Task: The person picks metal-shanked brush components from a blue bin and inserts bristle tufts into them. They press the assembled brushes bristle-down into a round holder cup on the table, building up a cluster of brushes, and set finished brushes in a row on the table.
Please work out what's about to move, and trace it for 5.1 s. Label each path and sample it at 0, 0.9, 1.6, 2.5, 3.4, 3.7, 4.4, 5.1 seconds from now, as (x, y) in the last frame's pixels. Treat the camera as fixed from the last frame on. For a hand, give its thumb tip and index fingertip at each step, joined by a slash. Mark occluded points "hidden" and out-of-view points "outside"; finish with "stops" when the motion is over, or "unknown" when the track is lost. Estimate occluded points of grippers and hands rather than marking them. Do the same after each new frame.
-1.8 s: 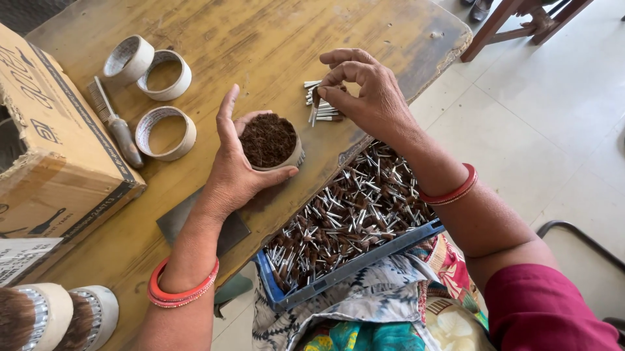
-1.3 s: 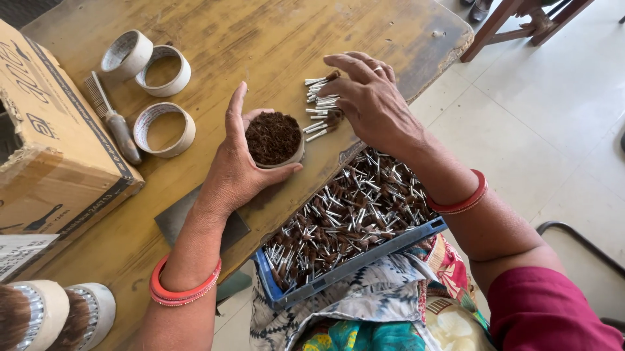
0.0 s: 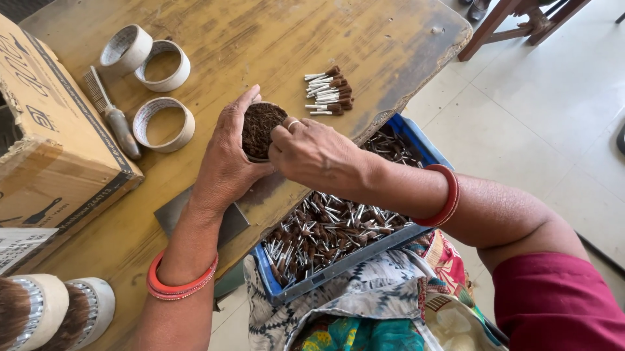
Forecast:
cardboard ring packed with brown-bristled brushes: (263, 132) (255, 133) (255, 132) (266, 152) (276, 140) (272, 140) (254, 134) (270, 157)
left hand: (287, 163)/(252, 88) (290, 155)/(218, 73) (286, 157)/(207, 82) (277, 185)/(241, 121) (295, 171)/(269, 105) (291, 170)/(263, 105) (289, 160)/(200, 101) (303, 173)/(207, 116)
right hand: (288, 148)/(292, 141) (264, 196)/(238, 110) (259, 185)/(232, 89) (292, 172)/(256, 112) (303, 173)/(273, 142) (300, 170)/(268, 144) (278, 175)/(259, 96) (281, 210)/(250, 117)

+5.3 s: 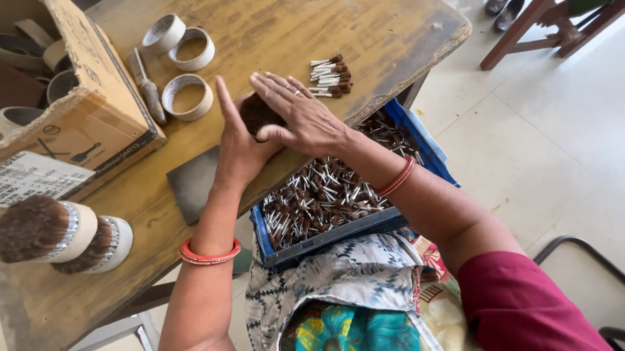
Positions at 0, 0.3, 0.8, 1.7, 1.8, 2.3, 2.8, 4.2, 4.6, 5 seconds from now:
cardboard ring packed with brown-bristled brushes: (261, 116) (269, 123) (266, 121) (274, 117) (272, 116) (278, 126) (280, 114) (281, 115) (285, 105) (283, 109)
left hand: (295, 140)/(215, 77) (297, 148)/(227, 78) (295, 145)/(222, 72) (278, 138)/(254, 93) (279, 139)/(253, 89) (278, 150)/(252, 115) (289, 139)/(258, 92) (297, 128)/(279, 82) (303, 120)/(277, 86) (304, 132)/(255, 66)
right hand: (267, 145)/(258, 79) (301, 74)/(271, 61) (257, 139)/(250, 69) (287, 138)/(263, 82) (288, 141)/(265, 85) (300, 136)/(287, 93) (303, 127)/(285, 99) (305, 133)/(279, 112) (305, 137)/(314, 127) (341, 127)/(353, 126)

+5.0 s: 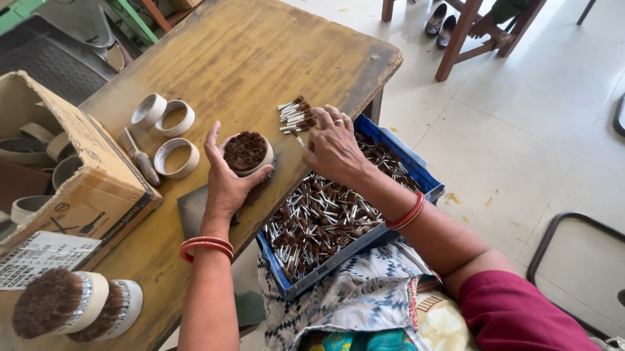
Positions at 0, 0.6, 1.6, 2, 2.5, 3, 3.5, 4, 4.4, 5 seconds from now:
cardboard ring packed with brown-bristled brushes: (247, 154) (247, 161) (246, 158) (247, 161) (251, 165) (234, 145) (241, 144) (246, 147) stops
small metal-shanked brush: (298, 137) (290, 133) (290, 133) (290, 133) (290, 133) (281, 151) (281, 129) (282, 104) stops
left hand: (272, 169)/(214, 124) (273, 168)/(208, 122) (256, 184)/(220, 141) (246, 186)/(209, 145) (257, 194)/(210, 137) (253, 158)/(202, 119) (264, 167)/(223, 112) (268, 170)/(234, 118) (267, 175)/(246, 127) (266, 173)/(238, 121)
right hand: (305, 156)/(316, 152) (243, 186)/(220, 121) (262, 182)/(236, 128) (269, 169)/(252, 134) (308, 127)/(296, 120) (286, 151)/(287, 145) (291, 136)/(290, 124) (271, 162)/(242, 151) (271, 174)/(242, 157) (279, 169)/(236, 156)

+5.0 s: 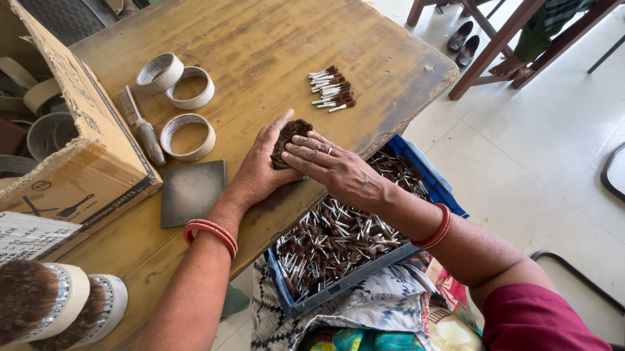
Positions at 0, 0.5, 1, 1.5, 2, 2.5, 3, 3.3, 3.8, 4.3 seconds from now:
cardboard ring packed with brown-bristled brushes: (292, 145) (296, 154) (284, 147) (291, 150) (272, 144) (285, 156) (286, 149) (276, 144) (290, 143) (281, 132)
left hand: (304, 174)/(287, 111) (315, 187)/(256, 99) (307, 168)/(243, 101) (312, 175)/(245, 99) (301, 164)/(234, 97) (306, 177)/(245, 101) (310, 177)/(244, 97) (303, 164)/(228, 96) (292, 171)/(261, 112) (286, 159)/(262, 110)
right hand: (324, 174)/(284, 152) (296, 205)/(285, 121) (285, 175)/(289, 85) (285, 198)/(275, 113) (273, 197)/(259, 117) (281, 186)/(276, 98) (314, 113)/(288, 89) (278, 183)/(264, 108) (304, 145)/(291, 80) (296, 158)/(277, 103)

